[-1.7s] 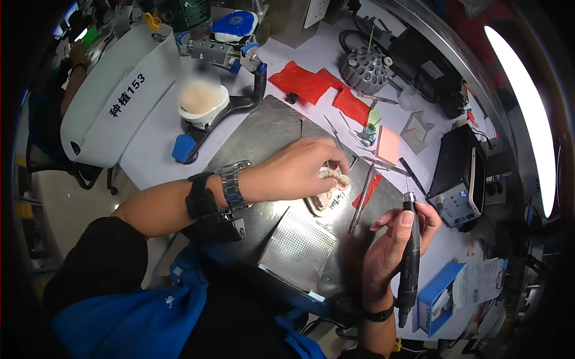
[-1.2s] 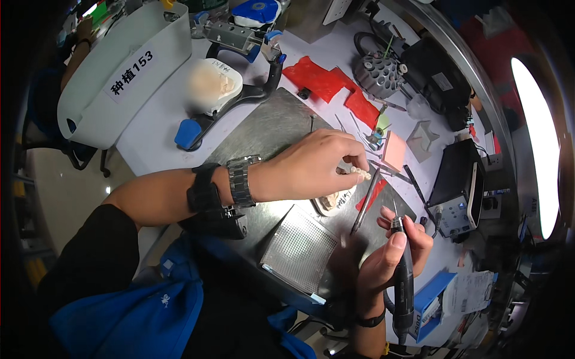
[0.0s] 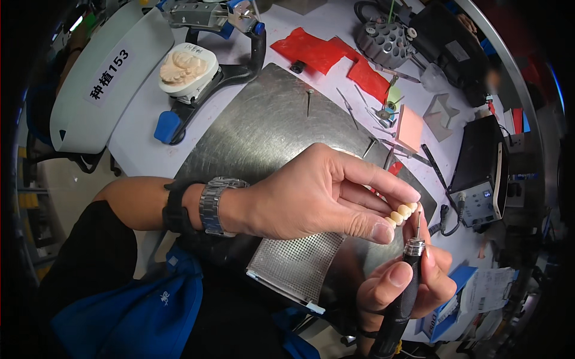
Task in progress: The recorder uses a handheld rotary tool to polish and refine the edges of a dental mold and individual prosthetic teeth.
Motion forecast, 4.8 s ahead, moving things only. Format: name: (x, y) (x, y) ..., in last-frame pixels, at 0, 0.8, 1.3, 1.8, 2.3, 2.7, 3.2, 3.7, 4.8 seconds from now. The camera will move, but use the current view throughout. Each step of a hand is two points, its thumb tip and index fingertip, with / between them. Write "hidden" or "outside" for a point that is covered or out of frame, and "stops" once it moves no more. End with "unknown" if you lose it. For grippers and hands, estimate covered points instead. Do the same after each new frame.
black rotary handpiece: (402, 301) (398, 296) (394, 300) (404, 301) (407, 298) (405, 299) (418, 294) (417, 296) (410, 301)
left hand: (383, 241)/(411, 194) (378, 244)/(409, 201) (372, 248)/(409, 203) (377, 248)/(411, 204) (386, 238)/(413, 200) (384, 240)/(413, 203) (393, 209)/(414, 195) stops
right hand: (400, 264)/(430, 255) (397, 279)/(427, 261) (393, 271)/(423, 260) (403, 277)/(432, 260) (404, 278)/(433, 257) (399, 279)/(427, 259) (416, 272)/(431, 245) (412, 274)/(428, 250) (412, 278)/(439, 255)

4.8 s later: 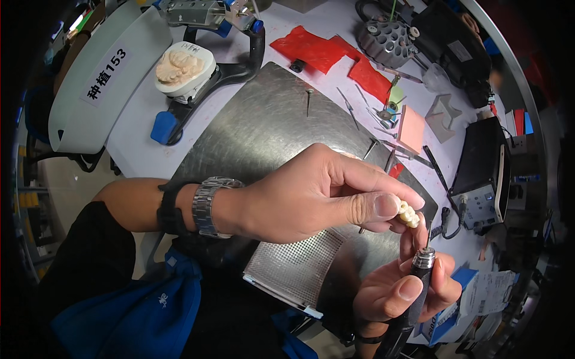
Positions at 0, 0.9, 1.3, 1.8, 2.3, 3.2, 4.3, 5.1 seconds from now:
black rotary handpiece: (411, 307) (400, 303) (404, 302) (403, 301) (403, 309) (391, 304) stops
ivory prosthetic tooth bridge: (406, 214) (394, 202) (396, 202) (395, 203) (396, 217) (403, 210) (400, 213) (399, 213)
left hand: (396, 214)/(415, 197) (389, 205)/(404, 186) (388, 202)/(406, 184) (387, 202)/(404, 186) (389, 219)/(407, 199) (383, 231)/(410, 188) (386, 231)/(411, 190) (387, 223)/(407, 203)
right hand: (414, 284)/(441, 260) (394, 280)/(421, 260) (403, 278)/(425, 256) (399, 284)/(424, 259) (404, 289)/(432, 267) (389, 276)/(422, 261) (393, 277)/(424, 262) (385, 275)/(416, 261)

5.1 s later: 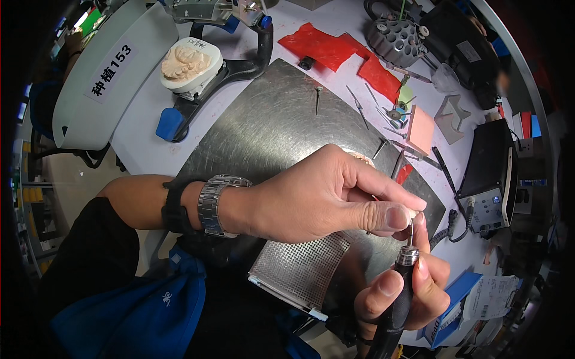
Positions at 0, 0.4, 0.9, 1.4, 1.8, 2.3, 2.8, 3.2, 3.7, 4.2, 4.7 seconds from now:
black rotary handpiece: (397, 305) (397, 306) (422, 301) (420, 301) (412, 305) (405, 304) (405, 306) (400, 309) (402, 303) (400, 304) (398, 307)
ivory prosthetic tooth bridge: (409, 215) (410, 215) (409, 215) (409, 215) (412, 213) (410, 212) (403, 208) (397, 207) (397, 216) (394, 218) (391, 221)
right hand: (393, 278)/(424, 264) (392, 280)/(423, 263) (417, 280)/(440, 249) (416, 280)/(436, 249) (411, 285)/(436, 258) (398, 281)/(428, 260) (393, 283)/(429, 260) (392, 283)/(432, 262) (393, 282)/(425, 255) (392, 281)/(424, 255) (387, 283)/(417, 259)

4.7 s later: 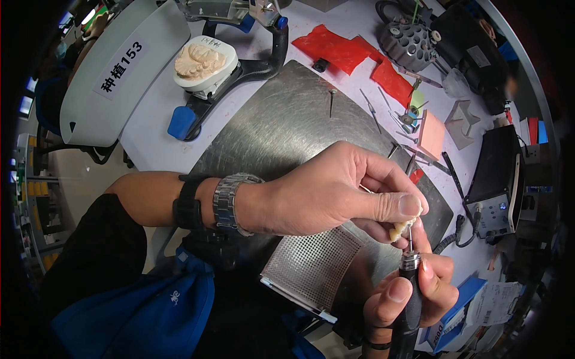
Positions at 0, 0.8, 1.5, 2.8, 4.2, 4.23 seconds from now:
black rotary handpiece: (408, 310) (412, 317) (406, 307) (421, 310) (412, 310) (411, 310)
ivory prosthetic tooth bridge: (404, 225) (414, 221) (413, 218) (412, 216) (413, 222) (413, 222)
left hand: (417, 202)/(420, 208) (404, 239)/(428, 216) (406, 231)/(424, 212) (403, 238)/(426, 210) stops
right hand: (399, 286)/(428, 263) (411, 298)/(452, 276) (396, 290)/(433, 269) (416, 289)/(438, 265) (402, 288)/(433, 265) (401, 288)/(433, 265)

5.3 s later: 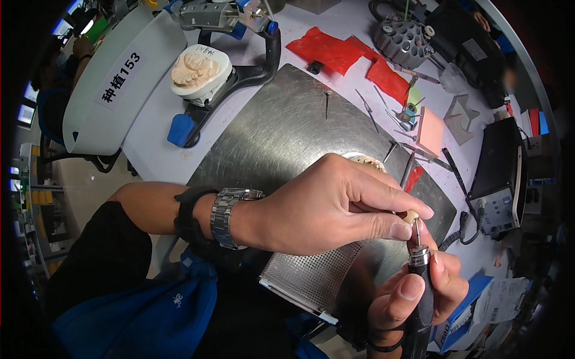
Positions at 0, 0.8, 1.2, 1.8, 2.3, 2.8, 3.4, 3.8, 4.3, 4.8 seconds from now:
black rotary handpiece: (420, 306) (429, 306) (426, 303) (417, 307) (428, 306) (419, 309) (414, 309) (429, 309) (428, 311) (441, 310)
ivory prosthetic tooth bridge: (410, 218) (416, 217) (416, 218) (409, 229) (407, 221) (419, 225) (416, 230) (422, 226) (421, 226) (424, 218)
left hand: (403, 238)/(425, 209) (407, 232)/(430, 204) (409, 231)/(433, 204) (411, 233)/(417, 205) (399, 247)/(414, 198) (398, 251)/(423, 200) (393, 251)/(422, 207) (400, 248)/(428, 205) (400, 246)/(430, 206) (407, 228)/(432, 203)
right hand: (411, 284)/(439, 260) (424, 287)/(451, 261) (419, 282)/(447, 254) (389, 284)/(437, 270) (402, 275)/(447, 268) (418, 283)/(444, 264) (414, 279)/(442, 265) (429, 286)/(452, 264) (427, 287)/(450, 267) (441, 282)/(456, 256)

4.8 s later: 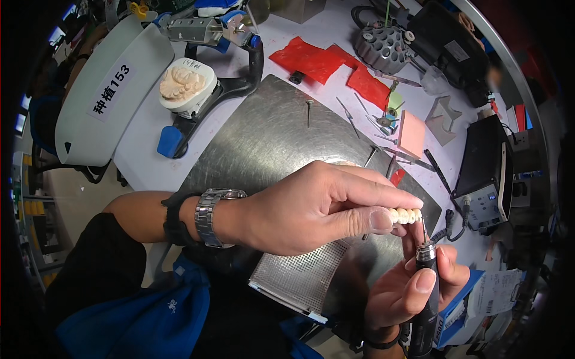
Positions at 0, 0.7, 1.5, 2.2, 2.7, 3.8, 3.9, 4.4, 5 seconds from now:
black rotary handpiece: (428, 303) (424, 304) (396, 305) (406, 305) (410, 304) (423, 299) (426, 302) (441, 275) (437, 265)
ivory prosthetic tooth bridge: (404, 216) (404, 217) (404, 222) (404, 221) (404, 218) (402, 211) (401, 208) (375, 189) (354, 174)
left hand: (388, 227)/(413, 202) (387, 223)/(415, 204) (387, 241)/(414, 200) (384, 240)/(411, 203) (388, 234)/(415, 206) (388, 215)/(408, 203) (389, 208)/(409, 203) (377, 143)/(370, 139) (354, 176)/(353, 161)
right hand: (425, 277)/(440, 251) (422, 278)/(435, 256) (395, 280)/(425, 266) (398, 282)/(424, 265) (409, 283)/(432, 262) (421, 277)/(432, 246) (427, 281)/(434, 248) (448, 227)/(442, 211) (438, 213)/(436, 203)

